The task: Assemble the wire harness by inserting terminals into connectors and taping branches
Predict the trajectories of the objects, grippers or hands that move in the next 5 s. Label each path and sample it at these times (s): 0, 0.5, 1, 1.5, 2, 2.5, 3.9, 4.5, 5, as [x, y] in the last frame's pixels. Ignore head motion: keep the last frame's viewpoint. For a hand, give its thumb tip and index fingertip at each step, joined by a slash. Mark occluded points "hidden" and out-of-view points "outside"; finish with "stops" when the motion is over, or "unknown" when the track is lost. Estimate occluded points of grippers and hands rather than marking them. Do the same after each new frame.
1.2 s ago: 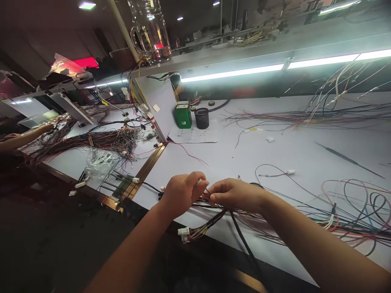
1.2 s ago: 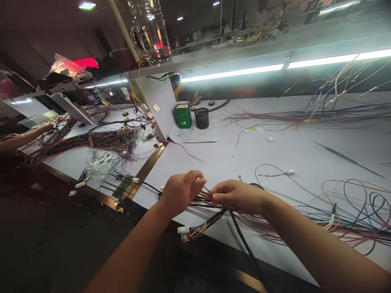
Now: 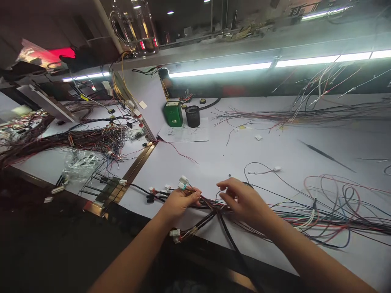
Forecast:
black tape roll: [247, 186] [235, 182] [229, 172] [200, 197] [200, 192] [201, 187] [207, 198] [207, 188] [200, 209]
left hand: [200, 193]/[201, 193] [200, 194]/[200, 193] [200, 193]/[201, 194] [199, 195]/[201, 195] [198, 196]/[201, 195] [199, 193]/[203, 195] [212, 189]/[211, 191] [205, 200]/[208, 198] [206, 193]/[210, 194]
right hand: [223, 195]/[217, 190] [243, 186]/[239, 181] [234, 169]/[231, 168] [206, 191]/[207, 195] [201, 194]/[200, 193] [203, 200]/[201, 199] [211, 197]/[208, 192] [209, 191]/[200, 182] [211, 206]/[209, 207]

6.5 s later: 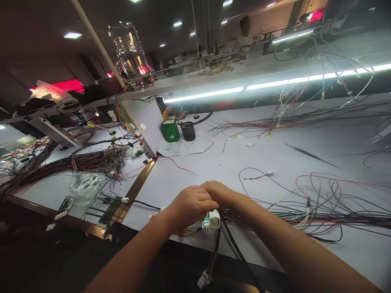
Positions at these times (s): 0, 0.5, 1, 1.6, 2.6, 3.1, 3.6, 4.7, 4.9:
multicolored wire harness with connectors: [221, 213] [224, 212] [225, 208] [225, 207] [231, 212] [225, 210] [223, 212] [220, 215] [221, 217]
black tape roll: [217, 212] [224, 206] [228, 203] [232, 200] hidden hidden [213, 211] hidden hidden
left hand: [213, 208]/[218, 210] [205, 192]/[207, 202] [225, 199]/[222, 204] [208, 185]/[211, 190] [229, 218]/[230, 222] [228, 204]/[222, 206] [221, 197]/[219, 203] [215, 212]/[212, 212] [214, 210]/[211, 211]
right hand: [205, 204]/[204, 200] [229, 207]/[219, 202] [209, 197]/[208, 196] [233, 203]/[223, 194] [204, 189]/[206, 192] [233, 198]/[228, 195] [230, 215]/[218, 210] [223, 213]/[222, 214] [221, 218]/[219, 222]

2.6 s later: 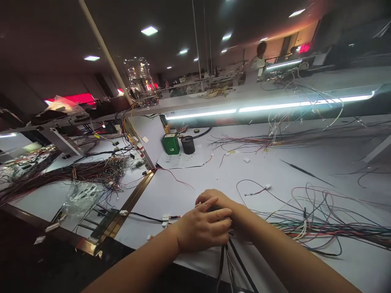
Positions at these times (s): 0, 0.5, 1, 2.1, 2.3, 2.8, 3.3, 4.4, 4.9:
multicolored wire harness with connectors: [227, 228] [221, 226] [219, 228] [216, 231] [216, 233] [217, 225] [217, 224] [212, 228] [210, 229]
black tape roll: hidden hidden [209, 225] hidden hidden hidden hidden [281, 186] [281, 186]
left hand: [223, 234]/[225, 238] [224, 220]/[218, 222] [217, 211]/[215, 218] [210, 227]/[208, 228] [210, 225]/[207, 227] [212, 219]/[210, 223] [207, 233]/[215, 230] [193, 211]/[196, 213] unknown
right hand: [201, 203]/[203, 206] [230, 213]/[225, 210] [226, 232]/[213, 225] [219, 229]/[219, 231] [217, 234]/[215, 239] [264, 179]/[252, 173] [261, 174]/[255, 172] [199, 203]/[197, 202] unknown

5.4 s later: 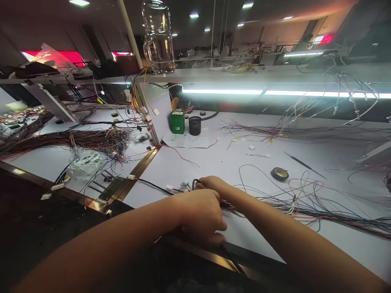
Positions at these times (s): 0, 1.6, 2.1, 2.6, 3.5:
multicolored wire harness with connectors: [219, 202] [219, 201] [221, 205] [224, 212] [227, 206]
left hand: [222, 239]/[215, 230] [177, 173]/[174, 161] [212, 206]/[212, 201] [206, 196]/[206, 200] [216, 226]/[211, 203]

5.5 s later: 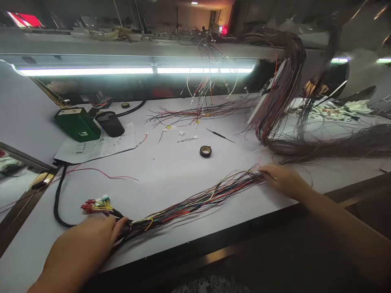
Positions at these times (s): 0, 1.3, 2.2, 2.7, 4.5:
multicolored wire harness with connectors: [134, 226] [144, 228] [148, 221] [146, 228] [132, 247]
left hand: [129, 220]/[115, 235] [153, 229]/[145, 231] [160, 226]/[161, 206] [159, 229]/[152, 229] [127, 272]/[125, 246]
right hand: [263, 174]/[257, 171] [223, 187]/[221, 190] [221, 204]/[221, 204] [221, 197]/[218, 202] unknown

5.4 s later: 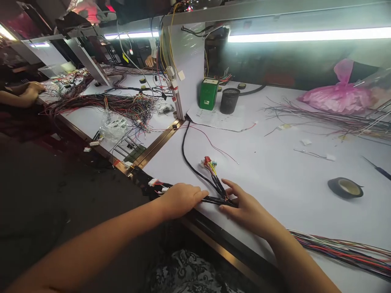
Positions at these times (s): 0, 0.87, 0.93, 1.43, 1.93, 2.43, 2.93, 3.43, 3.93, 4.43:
multicolored wire harness with connectors: [232, 203] [236, 205] [235, 206] [234, 195] [293, 141] stops
left hand: [200, 201]/[207, 194] [231, 161]/[221, 154] [227, 160]/[215, 154] [205, 149]/[206, 151] [260, 154]/[253, 147] [242, 189]/[249, 184] stops
right hand: [223, 204]/[221, 182] [223, 196]/[225, 202] [222, 197]/[224, 202] [255, 211]/[247, 199] [341, 158]/[337, 139] [265, 206]/[254, 195] [265, 207]/[255, 197] [265, 206]/[255, 197] [265, 206]/[254, 196] [266, 201]/[257, 193]

